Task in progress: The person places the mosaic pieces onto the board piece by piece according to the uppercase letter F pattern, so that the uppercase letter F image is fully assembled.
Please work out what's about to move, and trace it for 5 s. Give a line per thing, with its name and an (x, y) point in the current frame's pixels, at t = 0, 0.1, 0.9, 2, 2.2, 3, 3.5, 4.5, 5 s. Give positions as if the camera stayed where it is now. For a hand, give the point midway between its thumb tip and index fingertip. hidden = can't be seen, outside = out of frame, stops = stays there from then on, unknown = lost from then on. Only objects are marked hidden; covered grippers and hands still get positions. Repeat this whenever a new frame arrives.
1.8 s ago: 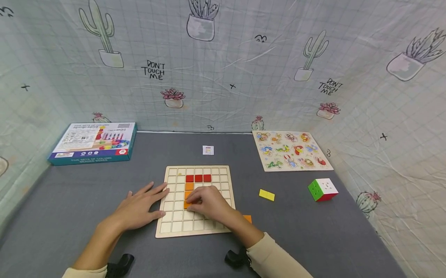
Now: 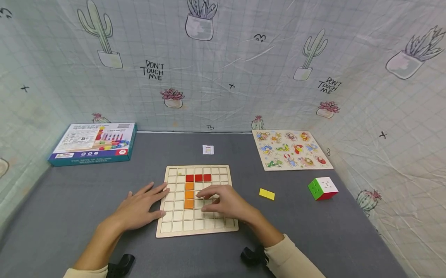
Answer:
orange square tile: (248, 219) (248, 219) (248, 219) (247, 216) (246, 211) (217, 210) (192, 213) (187, 215) (187, 214)
right hand: (198, 205) (211, 202) (246, 219) (247, 220) (245, 214) (215, 212) (190, 216) (185, 217) (186, 218)

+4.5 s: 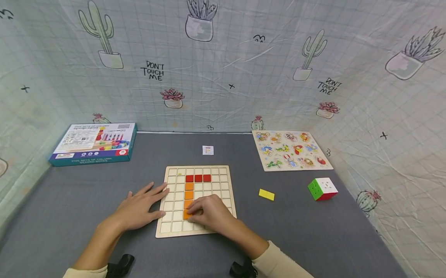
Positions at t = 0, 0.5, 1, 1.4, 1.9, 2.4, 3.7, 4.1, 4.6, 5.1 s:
yellow square tile: (263, 193) (263, 193) (263, 193) (263, 193) (263, 193) (263, 193) (247, 188) (227, 192) (207, 194) (200, 194)
right hand: (185, 217) (185, 218) (200, 210) (236, 195) (261, 191) (262, 195) (246, 191) (224, 194) (205, 194) (197, 195)

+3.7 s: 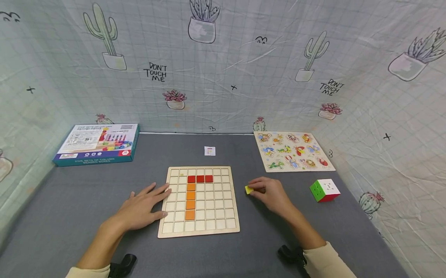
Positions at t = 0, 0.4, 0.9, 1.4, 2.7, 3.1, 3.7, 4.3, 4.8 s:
yellow square tile: (249, 189) (229, 193) (209, 194) (202, 195) stops
right hand: (247, 192) (226, 194) (207, 195) (199, 195) (197, 197) (197, 198) (209, 193) (245, 191) (267, 196)

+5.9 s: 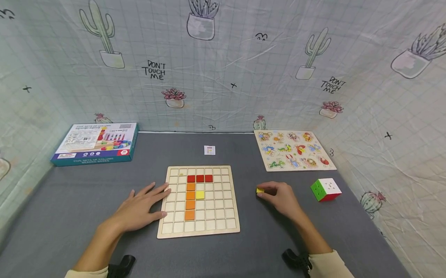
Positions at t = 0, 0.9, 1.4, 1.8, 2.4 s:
yellow square tile: (260, 191) (218, 191) (209, 194) stops
right hand: (256, 192) (217, 193) (208, 196) stops

